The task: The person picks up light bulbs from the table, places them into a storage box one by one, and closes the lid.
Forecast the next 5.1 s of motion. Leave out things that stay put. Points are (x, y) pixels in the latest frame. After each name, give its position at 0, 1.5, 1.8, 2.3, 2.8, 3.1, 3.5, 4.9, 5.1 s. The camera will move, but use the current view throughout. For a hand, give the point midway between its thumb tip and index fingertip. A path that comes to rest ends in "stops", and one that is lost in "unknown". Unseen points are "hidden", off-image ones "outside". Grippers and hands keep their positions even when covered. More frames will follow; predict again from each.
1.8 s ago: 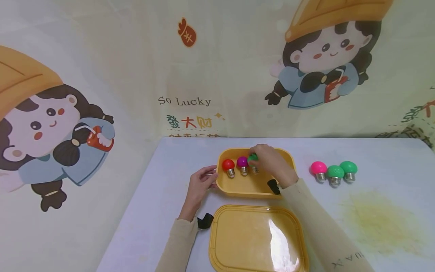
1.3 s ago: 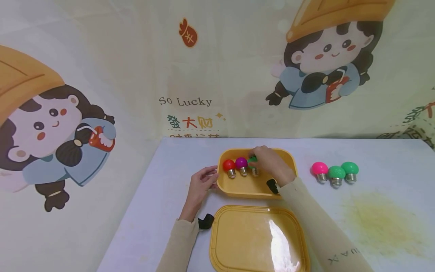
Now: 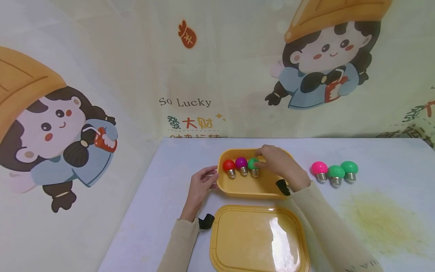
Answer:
pink light bulb: (319, 171) (319, 171) (319, 171) (319, 171) (319, 171) (319, 171) (321, 170) (313, 162) (310, 161)
right hand: (256, 162) (290, 165) (297, 164) (307, 165) (313, 165) (316, 165) (319, 168) (311, 161) (307, 160)

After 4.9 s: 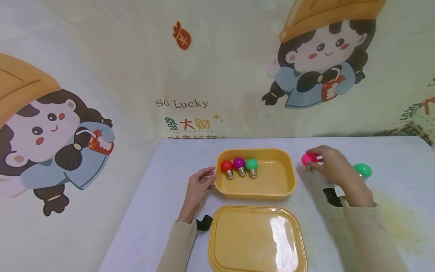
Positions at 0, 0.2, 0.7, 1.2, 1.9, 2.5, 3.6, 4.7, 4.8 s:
pink light bulb: (309, 162) (306, 161) (298, 156) (288, 157) (277, 159) (269, 160) (265, 165) (271, 167) (273, 167)
right hand: (308, 160) (304, 160) (297, 156) (287, 156) (276, 158) (268, 159) (262, 165) (266, 162) (267, 162)

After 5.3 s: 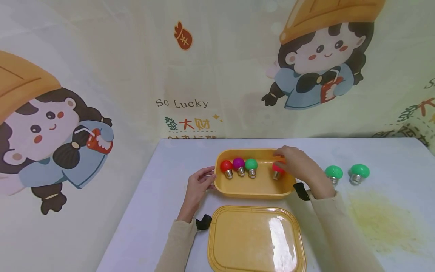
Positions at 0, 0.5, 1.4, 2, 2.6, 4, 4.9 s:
green light bulb: (334, 175) (334, 175) (334, 175) (334, 175) (334, 175) (332, 175) (324, 170)
right hand: (275, 163) (286, 165) (309, 167) (323, 169) (331, 171) (332, 173) (322, 169)

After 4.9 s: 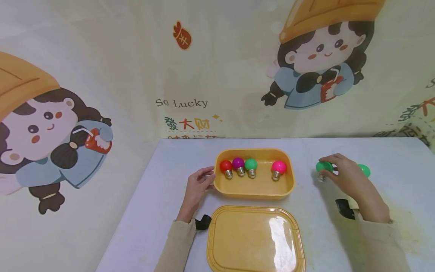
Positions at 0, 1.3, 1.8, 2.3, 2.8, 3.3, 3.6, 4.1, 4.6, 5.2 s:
green light bulb: (324, 170) (300, 164) (294, 162) (283, 161) (274, 161) (267, 161) (265, 162) (264, 166) stops
right hand: (322, 170) (299, 163) (293, 162) (281, 160) (272, 160) (264, 160) (261, 161) (261, 164) stops

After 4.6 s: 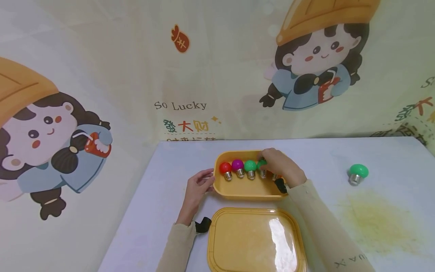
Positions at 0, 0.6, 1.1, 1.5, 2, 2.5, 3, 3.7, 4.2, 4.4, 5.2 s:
right hand: (260, 167) (261, 166) (267, 163) (277, 165) (292, 167) (305, 169) (321, 168) (345, 167) (355, 169) stops

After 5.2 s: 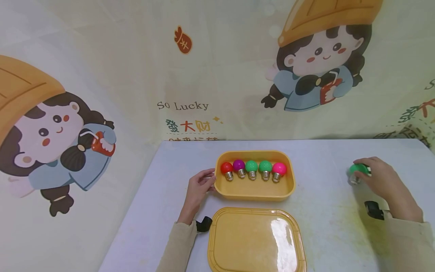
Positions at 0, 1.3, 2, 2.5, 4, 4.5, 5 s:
green light bulb: (358, 173) (328, 164) (307, 165) (292, 170) (268, 179) (262, 180) (260, 182)
right hand: (359, 170) (330, 164) (308, 167) (292, 170) (265, 181) (260, 182) (258, 184)

